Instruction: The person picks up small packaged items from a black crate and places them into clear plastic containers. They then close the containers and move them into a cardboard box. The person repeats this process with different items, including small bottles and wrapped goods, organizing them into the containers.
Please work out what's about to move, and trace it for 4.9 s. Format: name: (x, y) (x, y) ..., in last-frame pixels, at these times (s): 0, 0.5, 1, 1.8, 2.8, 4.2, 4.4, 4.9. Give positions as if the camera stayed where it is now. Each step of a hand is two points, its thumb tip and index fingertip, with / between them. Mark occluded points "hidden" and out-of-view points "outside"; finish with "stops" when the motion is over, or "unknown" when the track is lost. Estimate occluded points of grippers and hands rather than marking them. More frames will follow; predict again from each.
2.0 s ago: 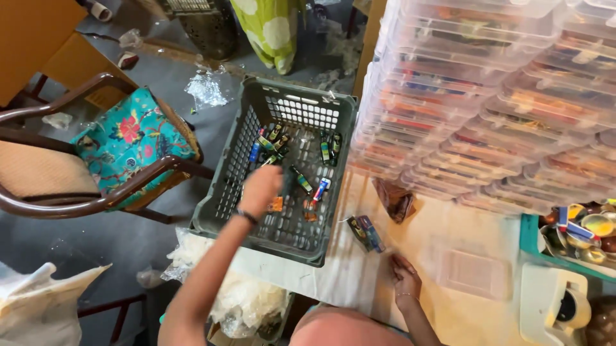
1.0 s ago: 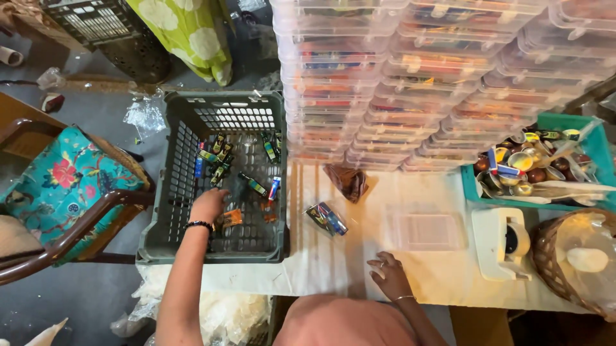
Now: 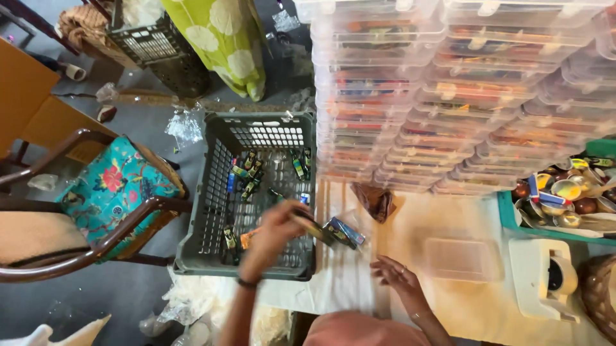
clear plastic bag with blue pack and dark bottle: (346, 233) (346, 233) (341, 228) (442, 251) (411, 261) stops
small dark bottle with green label: (313, 228) (371, 264) (332, 232) (439, 253) (396, 255) stops
clear plastic lidded container: (461, 259) (461, 259) (461, 259) (461, 259) (451, 247) (431, 244) (443, 253) (436, 242)
left hand: (304, 223)/(308, 213) (369, 278)/(361, 260) (341, 241)/(342, 243) (423, 280)/(423, 278) (346, 265)/(340, 258) (433, 247)/(399, 235) (453, 262)/(408, 243) (436, 260)/(393, 247)
right hand: (387, 271)/(379, 258) (398, 278)/(392, 268) (357, 213)/(358, 207) (448, 240)/(448, 236) (462, 268)/(438, 236) (445, 255)/(446, 253) (441, 239)/(446, 239) (458, 240)/(449, 236)

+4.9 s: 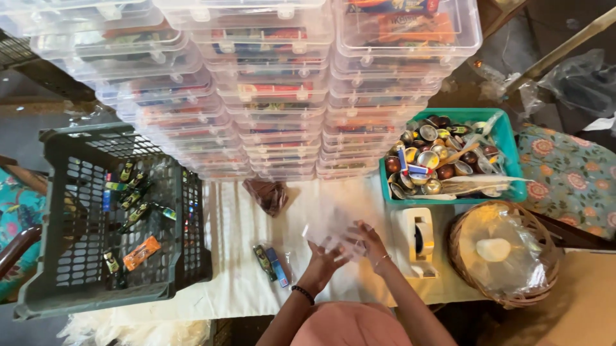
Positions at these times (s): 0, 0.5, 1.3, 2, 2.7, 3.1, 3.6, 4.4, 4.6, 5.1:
clear plastic bag with blue pack and dark bottle: (274, 265) (274, 265) (274, 265) (277, 268) (274, 269) (279, 277) (339, 239) (344, 239) (346, 239) (348, 249)
small dark bottle with green label: (264, 261) (264, 261) (264, 261) (262, 265) (261, 268) (268, 278) (336, 247) (344, 246) (343, 248) (351, 256)
clear plastic lidded container: (339, 231) (348, 226) (346, 228) (351, 230) (351, 230) (351, 230) (351, 230) (342, 236) (344, 239) (346, 248)
left hand: (336, 248)/(305, 240) (333, 262)/(309, 233) (329, 259)/(322, 243) (281, 252)/(277, 244) (260, 266)/(263, 268) (270, 282)/(274, 283) (353, 251)/(354, 254) (329, 236)/(322, 223) (306, 217)/(308, 213) (330, 249)/(326, 230)
right hand: (359, 225)/(356, 221) (362, 200)/(358, 207) (366, 199)/(362, 205) (350, 225)/(357, 209) (299, 252)/(301, 258) (302, 263)/(302, 258) (344, 218)/(340, 215) (359, 234)/(354, 217) (373, 209)/(363, 216) (361, 238)/(358, 225)

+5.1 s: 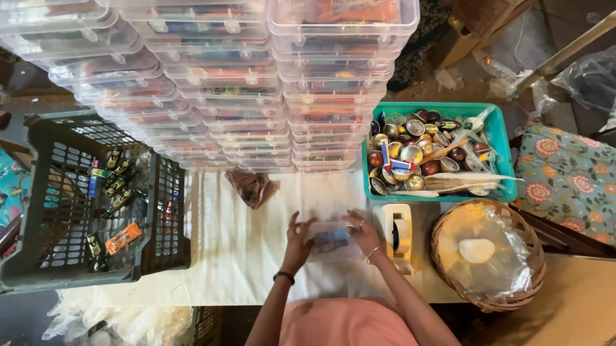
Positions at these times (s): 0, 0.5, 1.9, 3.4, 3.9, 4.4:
clear plastic bag with blue pack and dark bottle: (331, 239) (330, 244) outside stops
clear plastic lidded container: (331, 239) (330, 244) outside stops
brown plastic packet: (252, 187) (252, 187) (258, 188) (399, 172) stops
left hand: (315, 240)/(312, 220) (319, 269)/(319, 223) (252, 291)/(253, 271) (175, 224)/(179, 211) unknown
right hand: (349, 230)/(346, 216) (346, 267)/(338, 218) (270, 206)/(265, 188) (297, 251)/(305, 235) outside (496, 304)/(517, 302)

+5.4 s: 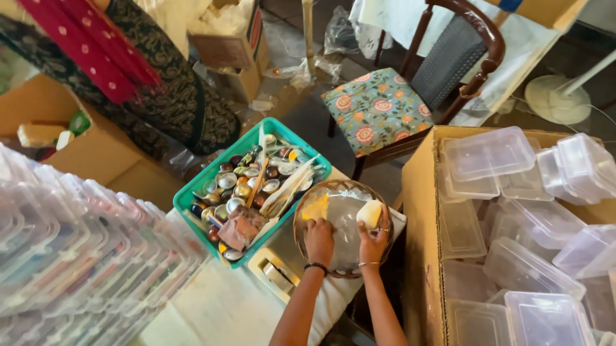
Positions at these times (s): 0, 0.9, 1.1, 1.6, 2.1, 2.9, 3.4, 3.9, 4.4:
white oval stone: (370, 213) (352, 219) stops
small clear plastic bag: (337, 216) outside outside outside outside outside outside outside outside
left hand: (333, 232)/(331, 233) outside outside outside outside outside outside outside outside
right hand: (358, 221)/(383, 205) (280, 254)/(278, 237) (237, 319)/(237, 298) outside (227, 343)/(227, 338) outside/(226, 342) outside outside outside

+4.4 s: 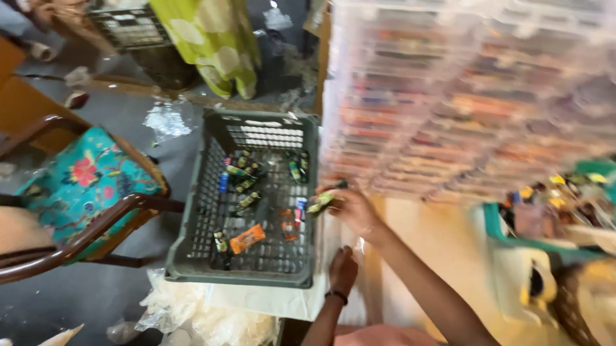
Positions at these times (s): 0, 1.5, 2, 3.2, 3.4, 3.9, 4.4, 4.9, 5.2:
small clear plastic bag: (354, 248) (376, 250) (355, 248) (341, 233) (344, 241) (343, 252) stops
small dark bottle with green label: (325, 200) (377, 250) (354, 253) (343, 239) (344, 242) (345, 248) stops
clear plastic lidded container: hidden hidden hidden outside outside (599, 321) (466, 299) (446, 278) (450, 263)
left hand: (345, 254)/(345, 250) (377, 261)/(376, 256) (378, 259)/(374, 256) (352, 252)/(351, 243) (367, 264)/(367, 255) (518, 294)/(524, 285) (452, 284)/(411, 274) (446, 279)/(404, 252) (408, 257)/(399, 245)
right hand: (338, 190)/(333, 177) (393, 261)/(391, 254) (377, 264)/(378, 259) outside outside (599, 339)/(599, 324) (472, 313)/(469, 296) (441, 257)/(442, 253) (476, 251)/(468, 250)

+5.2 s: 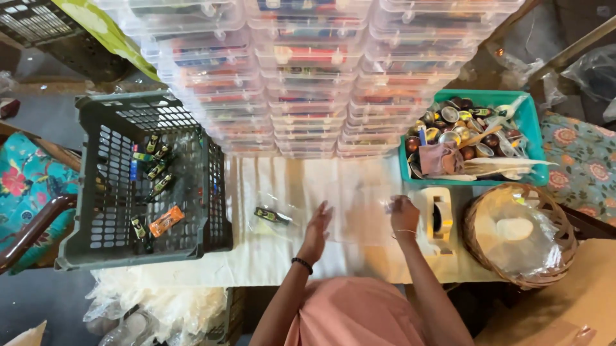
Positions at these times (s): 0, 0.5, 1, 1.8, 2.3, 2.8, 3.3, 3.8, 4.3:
small clear plastic bag: (272, 217) (272, 217) (274, 217) (330, 201) (339, 205) stops
small dark bottle with green label: (272, 215) (272, 215) (272, 213) (328, 201) (339, 204) stops
clear plastic lidded container: (360, 213) (358, 213) (348, 203) (348, 203) (350, 203) (343, 204) (337, 202) stops
left hand: (326, 214)/(323, 204) (321, 221)/(323, 217) (277, 239)/(283, 244) (309, 202)/(308, 202) (324, 204)/(328, 188) (321, 215)/(324, 190) (313, 191)/(314, 191) (323, 198)/(316, 198) (323, 202)/(318, 198)
right hand: (396, 198)/(390, 198) (388, 217)/(386, 203) (292, 201)/(294, 194) (348, 205)/(352, 202) (351, 215)/(358, 193) (351, 221)/(362, 192) (319, 228)/(341, 203) stops

